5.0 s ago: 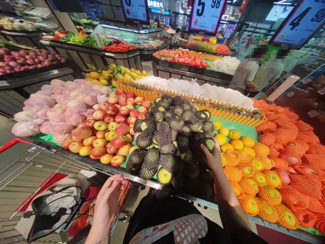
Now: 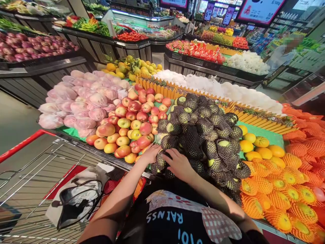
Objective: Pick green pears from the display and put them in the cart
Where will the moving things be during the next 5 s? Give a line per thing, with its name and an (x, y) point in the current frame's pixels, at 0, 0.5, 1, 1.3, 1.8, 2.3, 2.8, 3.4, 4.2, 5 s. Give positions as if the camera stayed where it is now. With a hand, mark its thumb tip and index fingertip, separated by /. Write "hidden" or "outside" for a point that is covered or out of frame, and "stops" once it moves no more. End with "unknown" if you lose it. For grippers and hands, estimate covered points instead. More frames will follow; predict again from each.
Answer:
green apple-like fruit: hidden hidden (161, 152) (159, 149) (150, 142) (169, 156) (154, 147) (155, 150) (149, 148) (182, 158)
black foam net sleeve: hidden hidden hidden hidden hidden hidden hidden hidden (207, 141) (194, 174)
left hand: (154, 158)/(163, 149) (154, 158)/(162, 151) (156, 157)/(162, 148) (153, 153)/(161, 143) (158, 147)/(148, 136) (168, 156)/(171, 142) (156, 145)/(159, 142) (159, 150)/(157, 144) (148, 148)/(153, 144) (181, 154)/(186, 157)
right hand: (168, 166)/(162, 156) (166, 166)/(160, 159) (169, 177)/(169, 162) (170, 176)/(162, 162) (170, 177)/(162, 163) (170, 178)/(162, 166) (170, 178)/(163, 165) (165, 179)/(162, 156) (208, 146)/(212, 148) (205, 149)/(197, 153)

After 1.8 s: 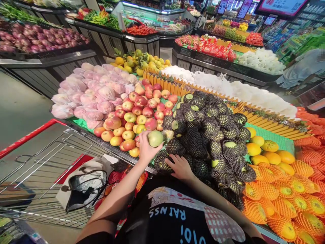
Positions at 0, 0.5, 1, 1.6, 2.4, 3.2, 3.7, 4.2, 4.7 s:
green apple-like fruit: (155, 138) (173, 153) (159, 143) (160, 146) (154, 144) (186, 156) (187, 155) (193, 172) (189, 161)
black foam net sleeve: hidden hidden hidden hidden (213, 140) (198, 173) (196, 169) (195, 174) (190, 161)
left hand: (162, 143)/(153, 131) (172, 153)/(176, 140) (161, 142)/(164, 139) (164, 146)/(162, 141) (153, 143)/(157, 140) (186, 153)/(190, 156) (186, 152)/(193, 157) (192, 166)/(200, 168) (190, 160)/(190, 160)
right hand: (172, 174)/(165, 160) (173, 175)/(165, 163) (173, 175)/(166, 161) (168, 175)/(166, 153) (214, 146)/(218, 149) (211, 149)/(202, 153) (206, 154)/(202, 155) (195, 154)/(195, 156) (193, 181)/(197, 150)

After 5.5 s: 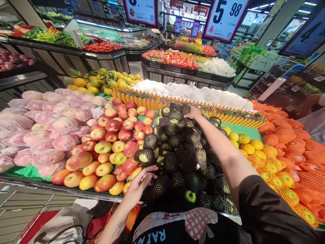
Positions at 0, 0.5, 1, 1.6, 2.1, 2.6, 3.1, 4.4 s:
black foam net sleeve: (186, 160) (186, 160) (201, 171) (185, 194) (201, 196) (200, 194) (205, 193) (200, 197)
green fruit in black netting: hidden (171, 161) (171, 161) (171, 161) (171, 161) (171, 158) (179, 135) (177, 142)
left hand: (152, 173)/(157, 166) (162, 166)/(164, 161) (179, 173)/(181, 165) (171, 185)/(175, 188) (174, 171)/(173, 160) (176, 165)/(168, 153) (179, 134)/(174, 128) (183, 170)/(182, 174)
right hand: (184, 116)/(189, 104) (180, 141)/(181, 132) (195, 178)/(197, 167) (209, 191)/(204, 197) (201, 192)/(200, 188) (205, 188)/(206, 186) (211, 190)/(217, 189) (201, 180)/(197, 181)

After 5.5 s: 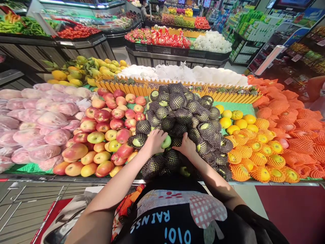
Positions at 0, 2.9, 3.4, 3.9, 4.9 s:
green apple-like fruit: (166, 141) (175, 164) (171, 162) (176, 163) (181, 160)
right hand: (174, 147)/(184, 135) (187, 164)/(185, 163) (186, 170)/(178, 166) (182, 156)/(181, 152) (178, 165)/(185, 150)

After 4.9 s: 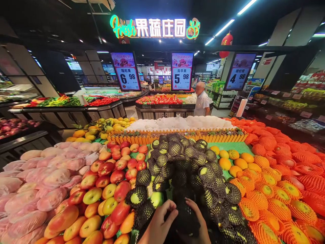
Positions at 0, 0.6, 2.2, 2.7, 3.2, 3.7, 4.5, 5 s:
black foam net sleeve: hidden hidden hidden hidden hidden (115, 232) (188, 238) (192, 243)
left hand: (178, 207)/(175, 213) (179, 217)/(172, 215) unknown
right hand: (181, 228)/(186, 203) (182, 240)/(190, 209) (180, 210)/(198, 184) (195, 215)/(214, 198) (200, 211)/(214, 196) (179, 222)/(169, 232) (197, 237)/(192, 223) outside/(200, 238)

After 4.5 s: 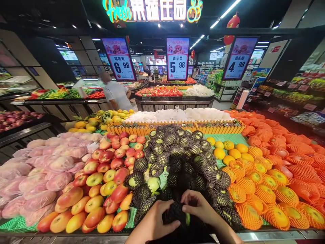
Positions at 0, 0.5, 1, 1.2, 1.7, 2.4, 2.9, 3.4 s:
black foam net sleeve: (176, 213) (179, 217) (200, 207) (201, 206) (198, 206) (194, 202) (191, 193) (195, 202)
green apple-like fruit: (153, 184) (153, 184) (153, 184) (155, 183) (156, 182) (156, 178) (151, 169) (161, 177)
left hand: (175, 224)/(175, 213) (167, 226)/(168, 217) (157, 186)/(155, 180) (156, 187)/(150, 182) (158, 187)/(150, 179) (157, 179)/(153, 176) (146, 167)/(158, 165) (156, 174)/(169, 173)
right hand: (182, 212)/(180, 202) (184, 224)/(186, 214) (203, 197)/(201, 192) (202, 199)/(202, 191) (196, 205)/(197, 193) (192, 201)/(193, 193) (187, 198)/(188, 191) (195, 203)/(194, 196)

